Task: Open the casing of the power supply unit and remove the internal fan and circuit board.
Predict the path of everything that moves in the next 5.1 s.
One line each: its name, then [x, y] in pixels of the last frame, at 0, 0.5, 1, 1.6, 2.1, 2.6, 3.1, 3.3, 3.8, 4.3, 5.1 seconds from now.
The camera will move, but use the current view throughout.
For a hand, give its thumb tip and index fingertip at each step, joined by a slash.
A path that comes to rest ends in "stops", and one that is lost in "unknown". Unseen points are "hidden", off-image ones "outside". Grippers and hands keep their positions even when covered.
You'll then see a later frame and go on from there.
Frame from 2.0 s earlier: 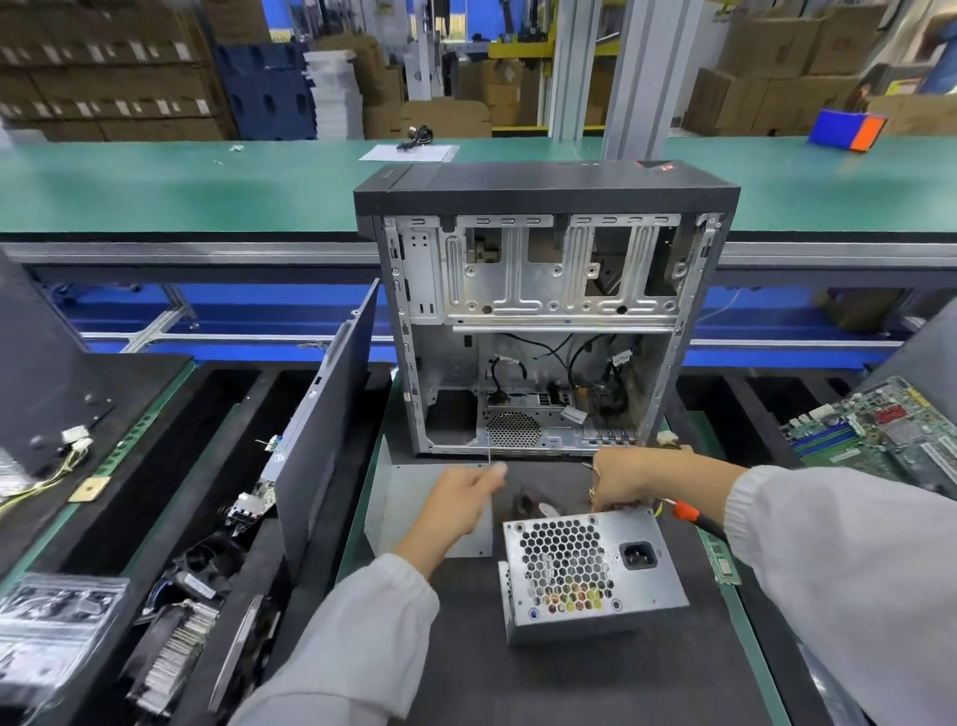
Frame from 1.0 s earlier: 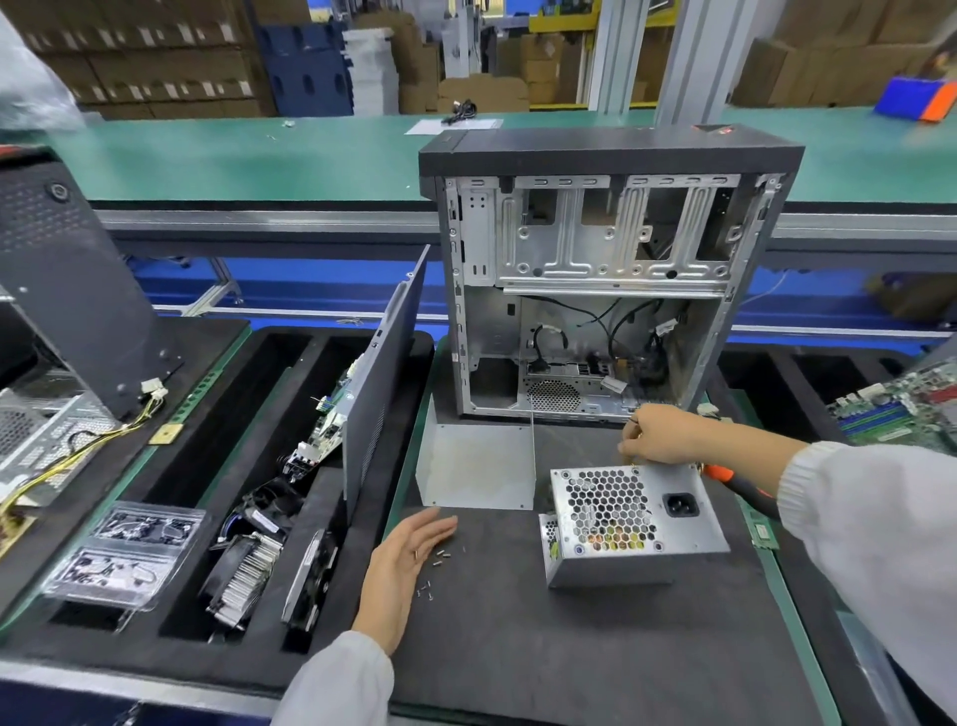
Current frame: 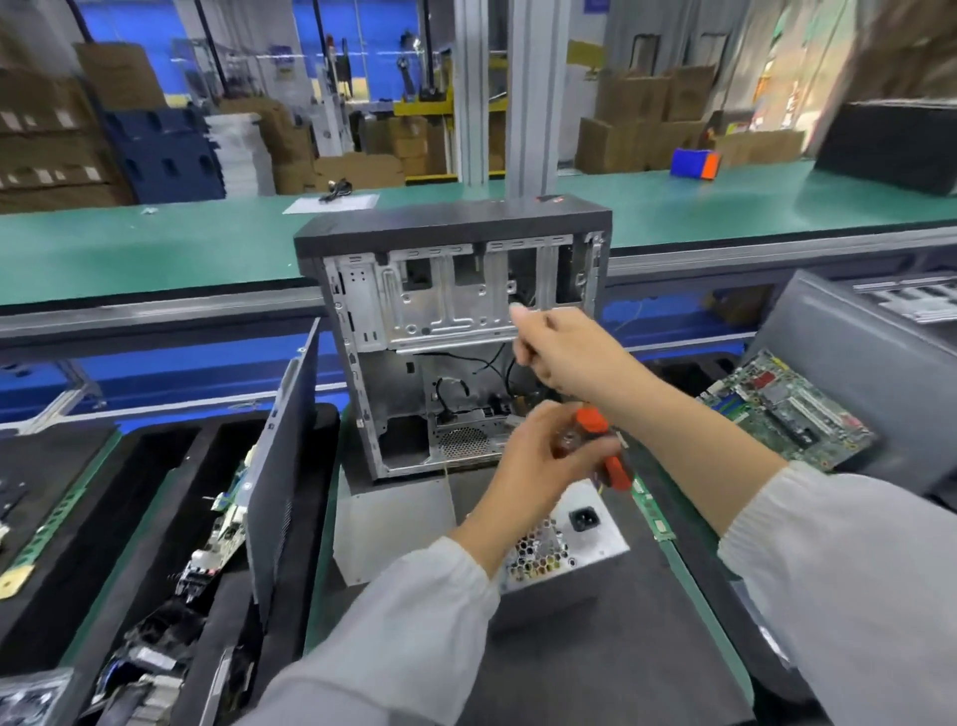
orange and black screwdriver: [598, 434] [564, 434] [586, 402] [661, 435] [672, 440] [655, 428] [627, 414] [623, 423] [636, 424] [629, 424] [629, 415]
left hand: [616, 449]/[610, 430] [577, 433]/[583, 435] [555, 399]/[586, 415] [622, 543]/[587, 463] [624, 559]/[597, 469] [628, 558]/[598, 470] [635, 563]/[596, 469] [633, 556]/[602, 472] [618, 484]/[620, 500] [612, 482]/[622, 490] [611, 477]/[626, 485]
right hand: [511, 302]/[523, 361] [588, 444]/[582, 418] [571, 415]/[576, 382] [662, 409]/[662, 404] [677, 413]/[679, 407] [642, 405]/[650, 399] [593, 400]/[626, 376] [603, 424]/[611, 384] [585, 372]/[659, 370] [591, 405]/[617, 380] [611, 409]/[592, 374]

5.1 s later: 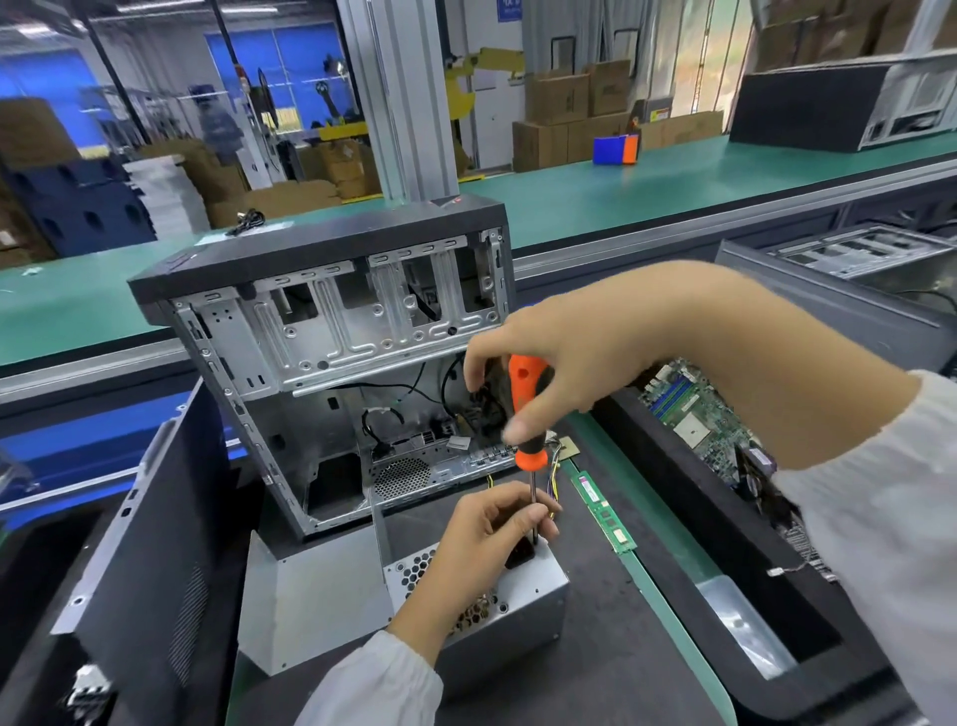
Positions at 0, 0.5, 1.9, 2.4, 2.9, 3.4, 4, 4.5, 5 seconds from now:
orange and black screwdriver: [531, 437] [535, 450] [541, 451] [532, 445] [506, 452] [539, 457] [538, 448] [546, 430] [533, 451]
left hand: [539, 504]/[557, 510] [546, 511]/[562, 518] [548, 509]/[555, 516] [542, 503]/[557, 513] [542, 505]/[563, 519] [551, 484]/[560, 487] [545, 553]/[541, 530] [544, 528]/[532, 528] [464, 495]/[471, 497]
right hand: [499, 438]/[482, 396] [475, 448]/[527, 400] [479, 428]/[556, 401] [492, 392]/[508, 391] [415, 432]/[507, 378] [455, 411]/[553, 389] [506, 426]/[530, 408] [510, 399]/[543, 382] [499, 419]/[528, 408]

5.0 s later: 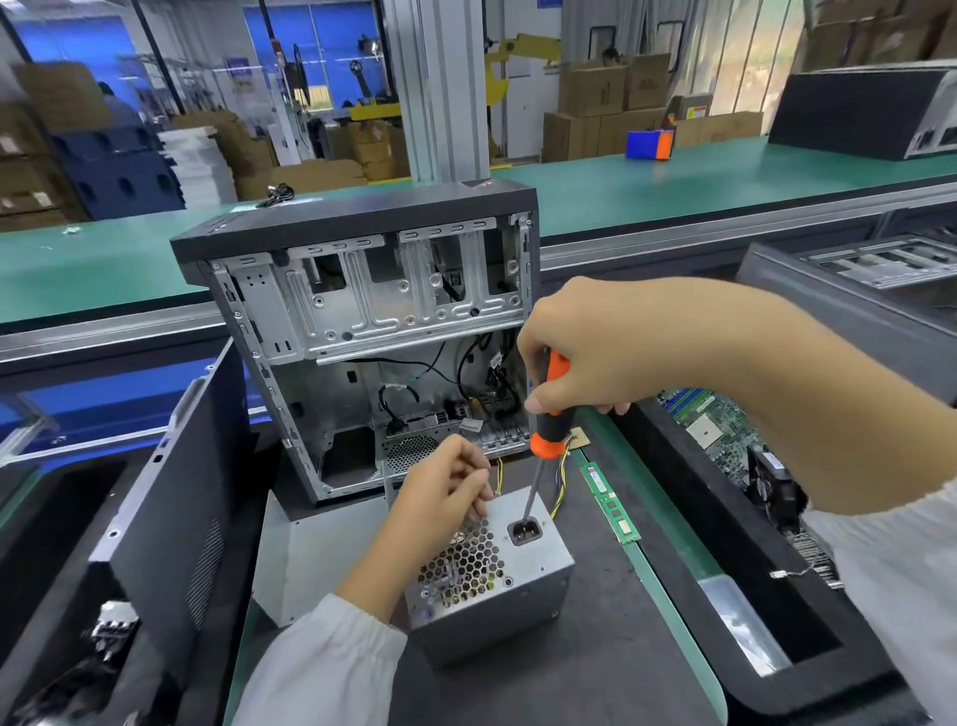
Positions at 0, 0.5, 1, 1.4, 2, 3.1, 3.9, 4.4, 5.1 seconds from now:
orange and black screwdriver: [550, 428] [524, 444] [516, 446] [512, 450] stops
left hand: [477, 471]/[484, 473] [455, 484]/[481, 496] [482, 498]/[499, 498] [525, 484]/[537, 471] [527, 479]/[530, 482] stops
right hand: [520, 395]/[548, 387] [496, 414]/[525, 406] [478, 409]/[524, 398] [491, 436]/[486, 429] [488, 408]/[476, 408] [456, 395]/[524, 374] [440, 392]/[515, 375] [501, 430]/[473, 409] [475, 407]/[496, 387]

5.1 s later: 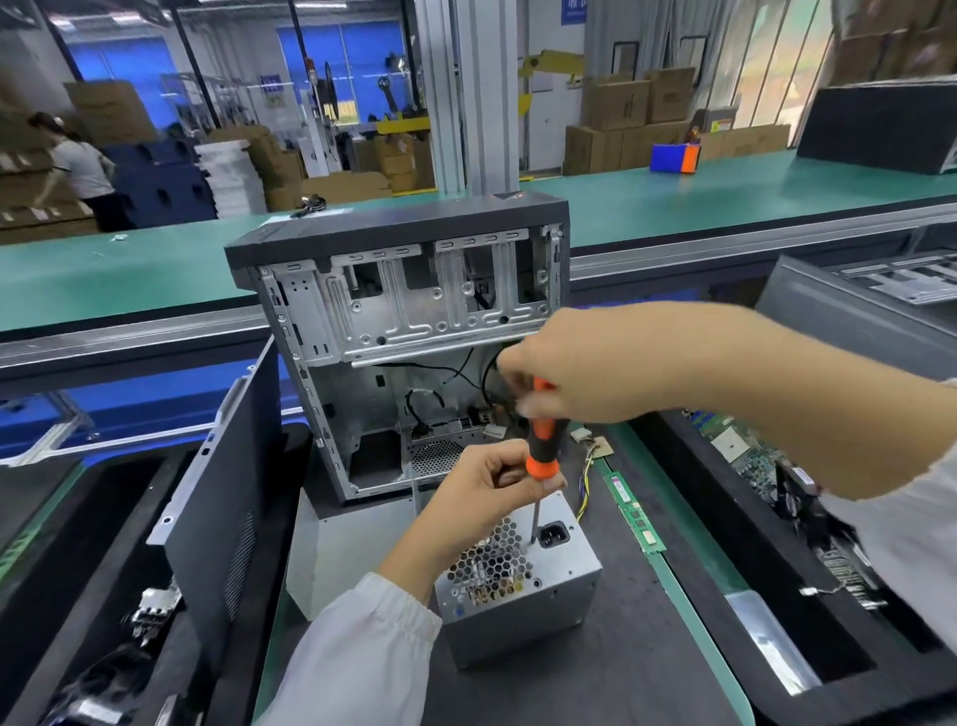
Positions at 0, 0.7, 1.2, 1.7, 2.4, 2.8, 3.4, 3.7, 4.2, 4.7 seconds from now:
orange and black screwdriver: [543, 451] [547, 440] [538, 396] [477, 436] [490, 454] [487, 476] [544, 536] [522, 567] [484, 551] [463, 551]
silver power supply unit: [513, 579] [513, 579] [513, 579] [513, 579] [513, 579] [505, 573] [529, 644] [509, 639] [511, 643] [526, 635]
left hand: [563, 481]/[556, 486] [533, 513]/[532, 498] [500, 509]/[506, 522] [304, 653]/[333, 661] [309, 619]/[348, 640] [357, 575]/[407, 586] [490, 697]/[483, 616] [468, 697]/[471, 648] [495, 531]/[513, 554] [461, 538]/[485, 542]
right hand: [513, 409]/[532, 390] [508, 399]/[552, 375] [508, 347]/[561, 344] [487, 400]/[504, 417] [528, 437]/[515, 455] [523, 455]/[514, 473] [596, 537]/[573, 563] [571, 568]/[549, 591] [524, 535]/[519, 543] [571, 672]/[576, 648]

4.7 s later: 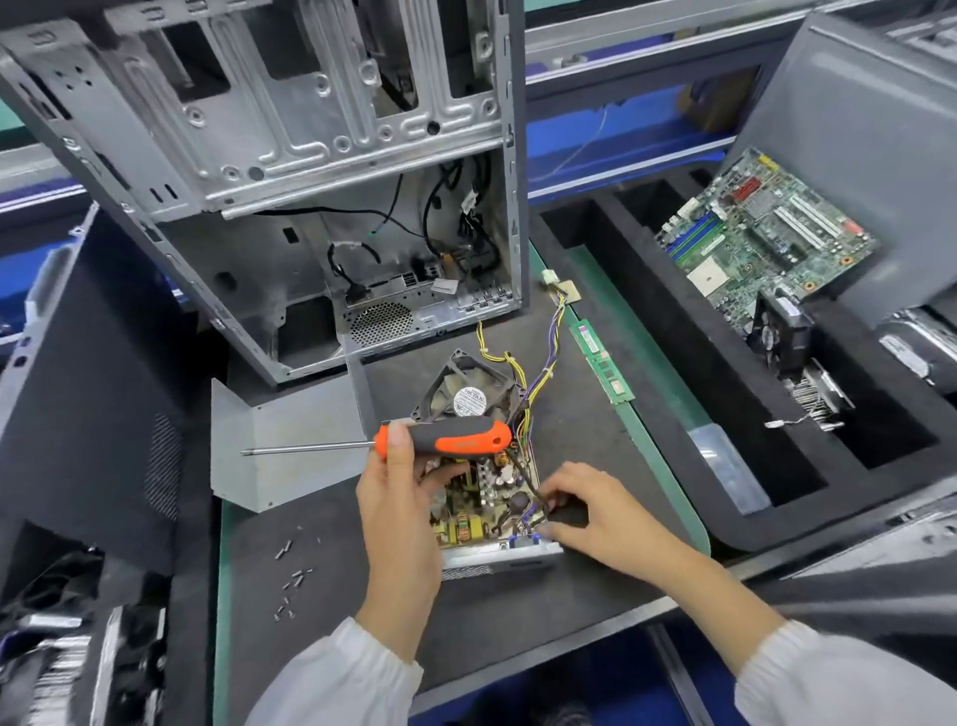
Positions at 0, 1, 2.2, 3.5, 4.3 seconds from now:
orange and black screwdriver: [407, 440] [429, 443] [266, 488] [287, 441] [369, 428]
silver power supply unit: [486, 518] [486, 513] [428, 526] stops
black square cooling fan: [470, 400] [470, 400] [156, 374] [270, 437] [270, 437]
left hand: [402, 426]/[433, 425] [427, 424]/[458, 436] [227, 472]/[293, 470] [273, 428]/[311, 419] [373, 558]/[389, 548]
right hand: [536, 528]/[541, 507] [531, 526]/[551, 533] [205, 319]/[231, 328] [292, 371]/[310, 404] [347, 409]/[368, 389]

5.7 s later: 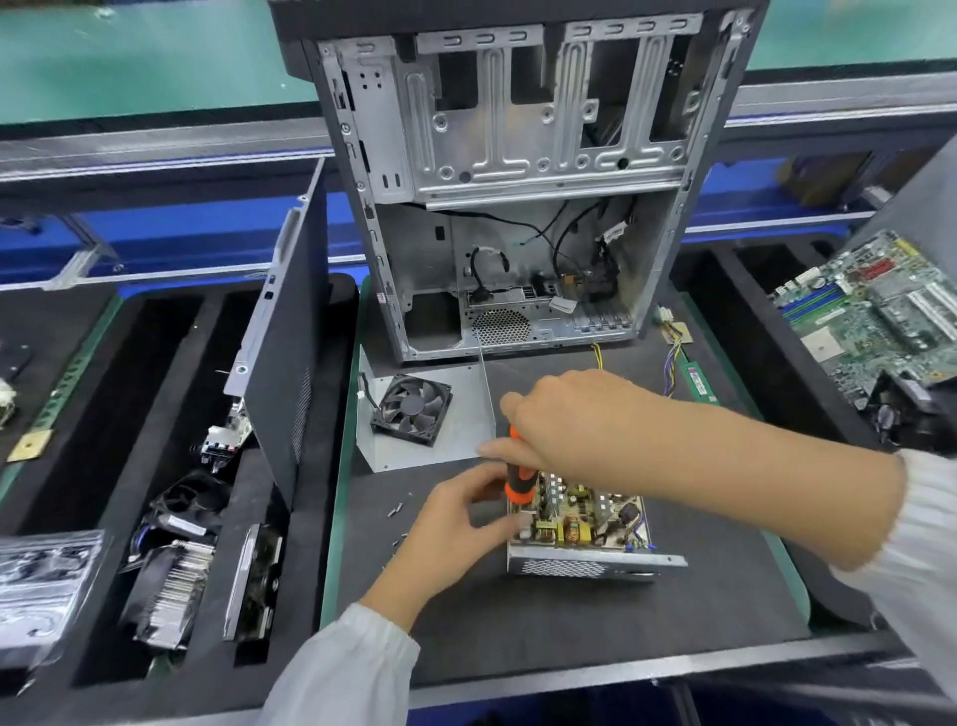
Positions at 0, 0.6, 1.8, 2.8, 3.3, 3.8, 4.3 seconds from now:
orange and black screwdriver: [520, 479] hidden [515, 468] [540, 485] [538, 479] [535, 453] [522, 485]
left hand: [529, 515]/[530, 477] [540, 499]/[538, 458] [558, 501]/[565, 463] [595, 507]/[600, 470] [581, 502]/[570, 445] [580, 493]/[588, 475] [569, 504]/[574, 480]
right hand: [473, 447]/[516, 426] [527, 488]/[479, 465] [513, 517]/[499, 442] [563, 451]/[535, 433] [553, 504]/[506, 451] [518, 461]/[525, 412] [524, 454]/[521, 441]

